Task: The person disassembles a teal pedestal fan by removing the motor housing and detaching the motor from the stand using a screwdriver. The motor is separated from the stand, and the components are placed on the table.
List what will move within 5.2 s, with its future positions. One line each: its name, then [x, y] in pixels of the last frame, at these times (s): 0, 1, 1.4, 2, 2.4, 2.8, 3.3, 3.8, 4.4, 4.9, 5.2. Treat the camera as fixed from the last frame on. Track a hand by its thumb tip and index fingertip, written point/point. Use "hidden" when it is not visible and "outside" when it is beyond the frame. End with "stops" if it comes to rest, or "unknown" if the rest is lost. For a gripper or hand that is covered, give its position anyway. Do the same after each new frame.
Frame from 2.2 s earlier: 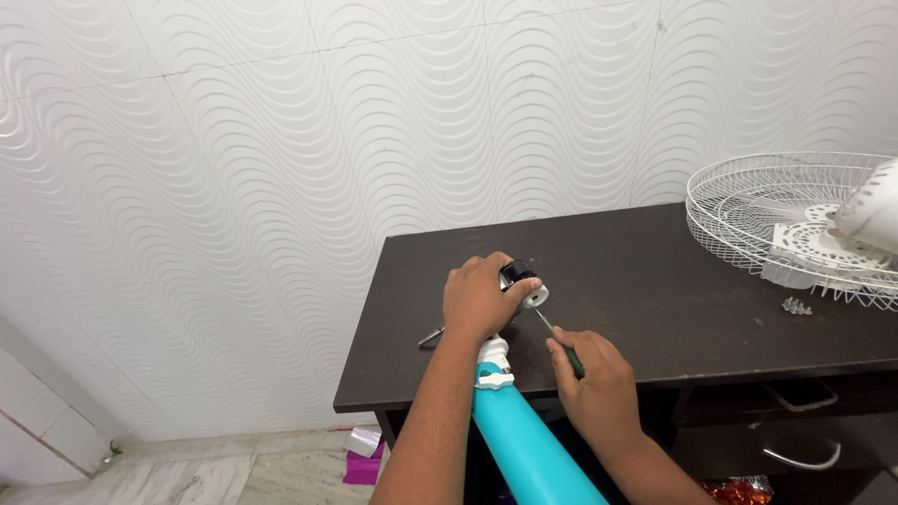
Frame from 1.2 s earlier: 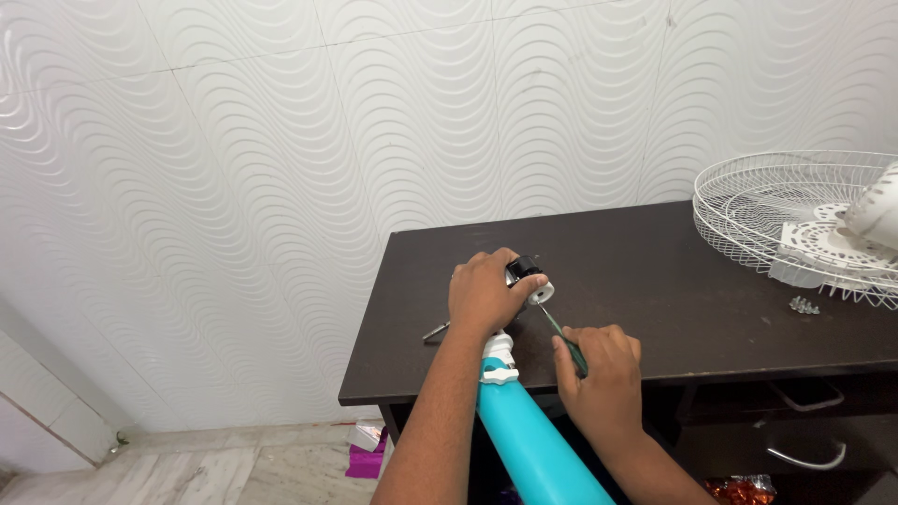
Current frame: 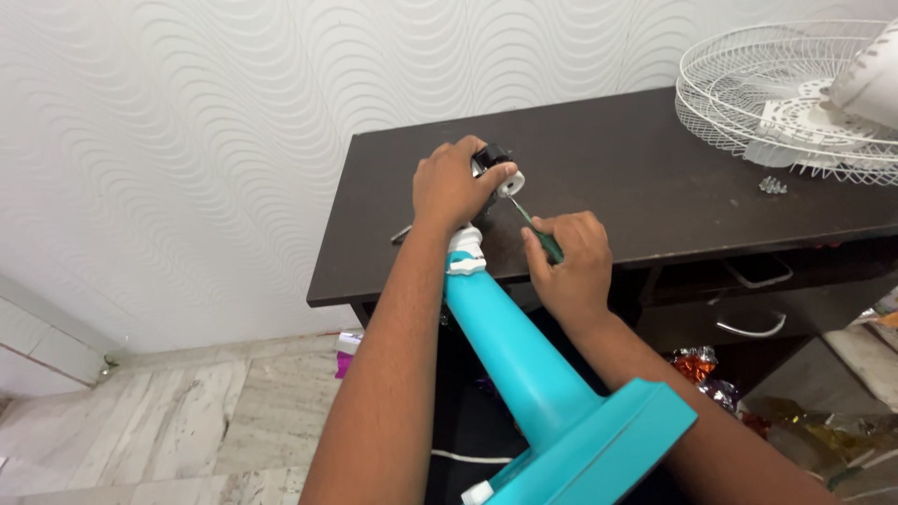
teal fan stand with motor: [481, 306] [478, 316] [480, 315] [479, 321] [478, 317] [478, 312] [474, 307] [474, 311] [469, 314] [458, 312] [458, 315]
green-handled screwdriver: [537, 231] [540, 234] [539, 233] [537, 232] [538, 236] [517, 242] [523, 222] stops
white round plastic gear: [511, 184] [509, 190] [509, 191] [510, 196] [507, 194] [509, 192] [507, 193] [506, 195] [504, 197] [495, 197] [496, 198]
left hand: [514, 166]/[481, 158] [513, 174]/[481, 167] [511, 176]/[480, 170] [512, 180]/[482, 175] [509, 176]/[478, 166] [511, 175]/[481, 167] [508, 176]/[477, 165] [510, 179]/[479, 173] [506, 181]/[477, 169] [498, 181]/[473, 177] [501, 182]/[474, 181]
right hand: [526, 231]/[537, 229] [536, 228]/[538, 230] [531, 236]/[534, 220] [540, 231]/[536, 230] [530, 240]/[534, 226] [514, 247]/[515, 238] [500, 214]/[510, 219] [509, 214]/[519, 220] [643, 219]/[655, 206] [670, 227]/[669, 219] [674, 233]/[684, 211]

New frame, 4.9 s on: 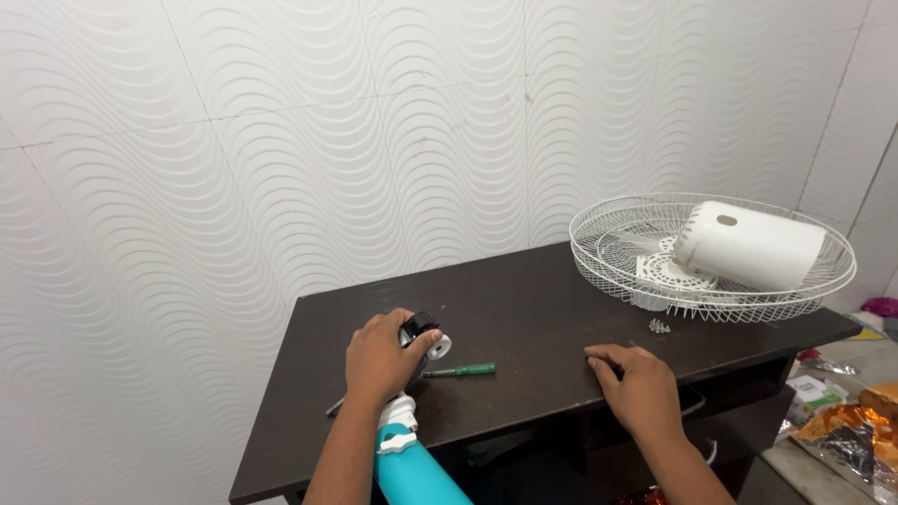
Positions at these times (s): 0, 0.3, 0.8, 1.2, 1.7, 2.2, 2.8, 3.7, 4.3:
small metal screw: hidden hidden [600, 363] [612, 353] [625, 341] [638, 330] [644, 324] hidden hidden
right hand: [593, 362]/[591, 354] [597, 367]/[602, 345] [587, 406]/[581, 387] [579, 389]/[589, 367] [615, 359]/[624, 341] [623, 359]/[627, 342] [639, 352]/[640, 333] [626, 349]/[635, 329] [591, 369]/[579, 379]

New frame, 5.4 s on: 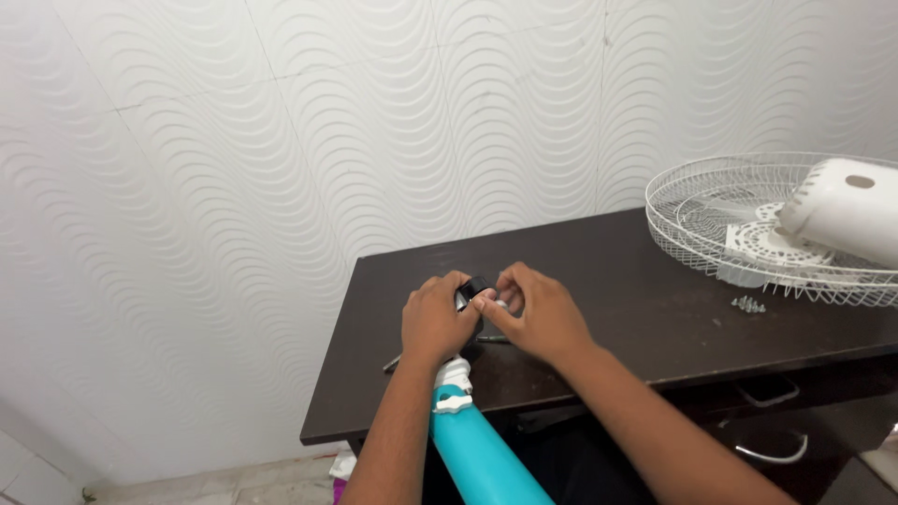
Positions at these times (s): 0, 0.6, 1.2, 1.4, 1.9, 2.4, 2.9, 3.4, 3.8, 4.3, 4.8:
teal fan stand with motor: [464, 438] [464, 441] [465, 441] [464, 436] [463, 439] [462, 434] [470, 434] [464, 422] [463, 409] stops
green-handled screwdriver: [497, 339] [497, 339] [497, 339] [497, 339] [497, 339] [497, 339] [497, 339] [513, 345] [531, 313] [535, 298] [540, 307]
white round plastic gear: [495, 302] [499, 315] [535, 309] [541, 303] [573, 293] [610, 281] stops
left hand: [488, 294]/[468, 292] [472, 286]/[466, 289] [475, 284]/[466, 286] [474, 282]/[467, 284] [472, 287]/[466, 288] [473, 283]/[465, 286] [472, 285]/[465, 286] [466, 288]/[470, 283] [468, 297]/[470, 296] [467, 293]/[471, 291] [429, 320]/[412, 309]
right hand: [483, 308]/[505, 297] [483, 324]/[502, 316] [524, 317]/[542, 305] [533, 312]/[551, 300] [580, 279]/[581, 264] [588, 386]/[566, 365] [560, 393]/[554, 370] [511, 348]/[516, 332] [535, 316]/[541, 321] [544, 316]/[523, 308] [537, 320]/[528, 308]

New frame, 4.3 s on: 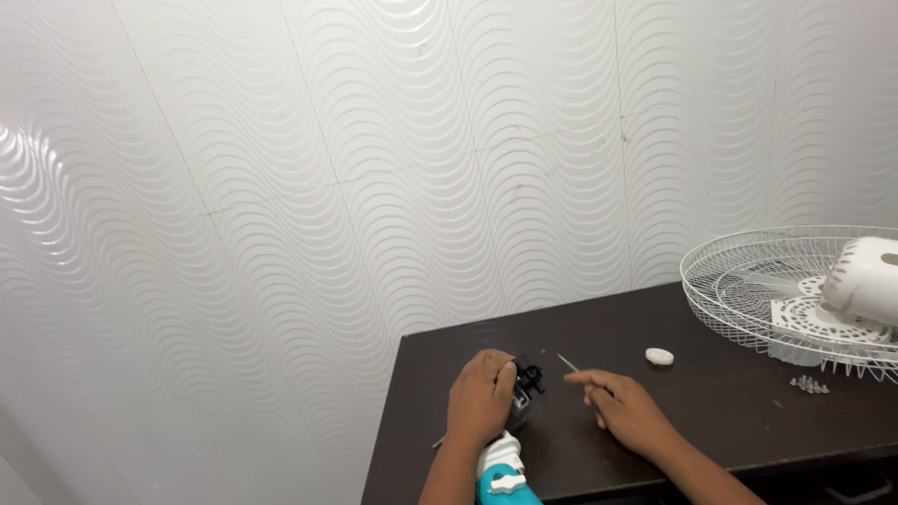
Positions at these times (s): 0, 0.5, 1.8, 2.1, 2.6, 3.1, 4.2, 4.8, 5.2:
teal fan stand with motor: [507, 488] [504, 492] outside [534, 470] [505, 365] [512, 367] [512, 355] [510, 365] [504, 368]
white wing knob: [508, 483] [508, 483] [514, 483] [531, 449] [499, 320] [506, 326] [514, 312] [493, 321] [505, 316]
left hand: [508, 365]/[512, 362] [471, 392]/[454, 380] [540, 494]/[513, 468] [554, 453]/[512, 387] [541, 314]/[493, 247] [531, 345]/[501, 263] [509, 253]/[530, 267] [480, 260]/[515, 273] [479, 261]/[514, 272]
right hand: [588, 387]/[565, 378] [581, 393]/[570, 379] [517, 386]/[530, 362] [540, 324]/[558, 282] [574, 186]/[633, 99] [553, 227]/[598, 183] [568, 254]/[617, 228] [495, 306]/[496, 344] [495, 330]/[524, 333]

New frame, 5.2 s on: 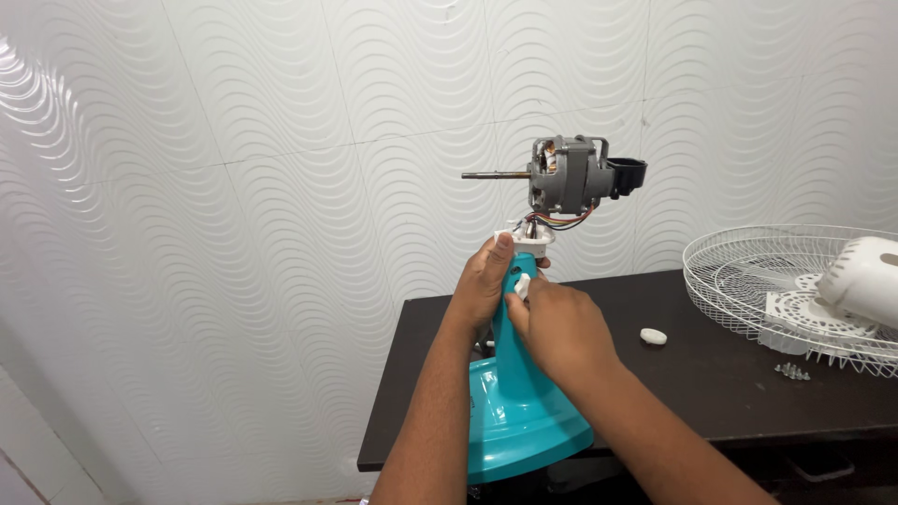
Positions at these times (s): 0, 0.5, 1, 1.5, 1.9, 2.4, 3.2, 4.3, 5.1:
black gearbox cover with white pin: [485, 344] [485, 344] [515, 336] [538, 329] [554, 325] [709, 362] hidden [729, 350] [729, 350]
white wing knob: [522, 286] [523, 289] [511, 290] [511, 290] [511, 290] [511, 290] [511, 290] [511, 286] [504, 287]
left hand: [504, 231]/[533, 247] [512, 232]/[534, 244] [527, 250]/[526, 247] [510, 252]/[521, 242] [513, 250]/[520, 239] [513, 245]/[521, 239] [509, 247]/[517, 243] [477, 237]/[506, 245] [475, 238]/[507, 246]
right hand: [510, 299]/[536, 306] [545, 266]/[508, 316] [513, 330]/[520, 308] [486, 342]/[486, 338] [561, 319]/[559, 306] [715, 357]/[717, 346] [711, 356]/[710, 344] [501, 299]/[516, 282] [522, 297]/[499, 284]

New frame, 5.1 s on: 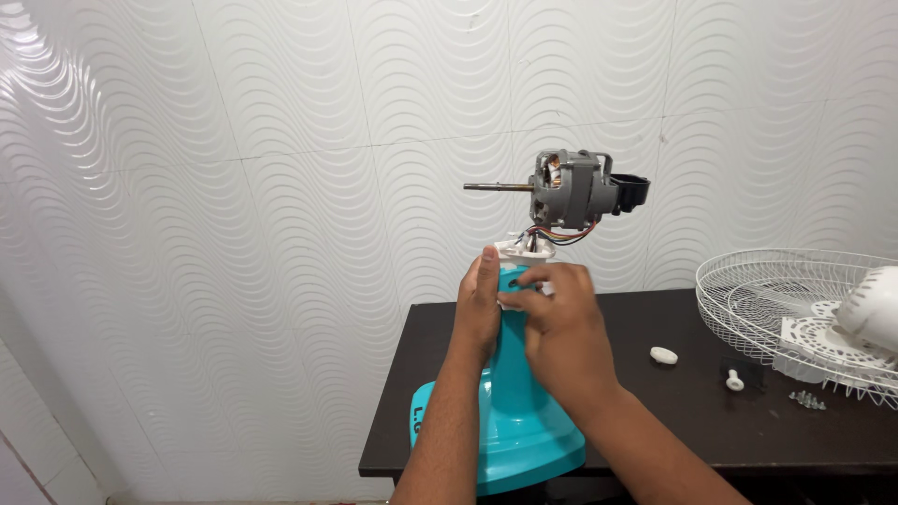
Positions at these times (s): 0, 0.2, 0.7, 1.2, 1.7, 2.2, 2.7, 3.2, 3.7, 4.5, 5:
right hand: [531, 311]/[509, 296] [530, 295]/[531, 317] [544, 297]/[540, 310] [555, 301]/[552, 300] [586, 287]/[562, 281] [523, 346]/[552, 289] [517, 360]/[499, 365] [538, 349]/[531, 331] [531, 345]/[522, 299] [519, 360]/[501, 344] [527, 338]/[529, 283]

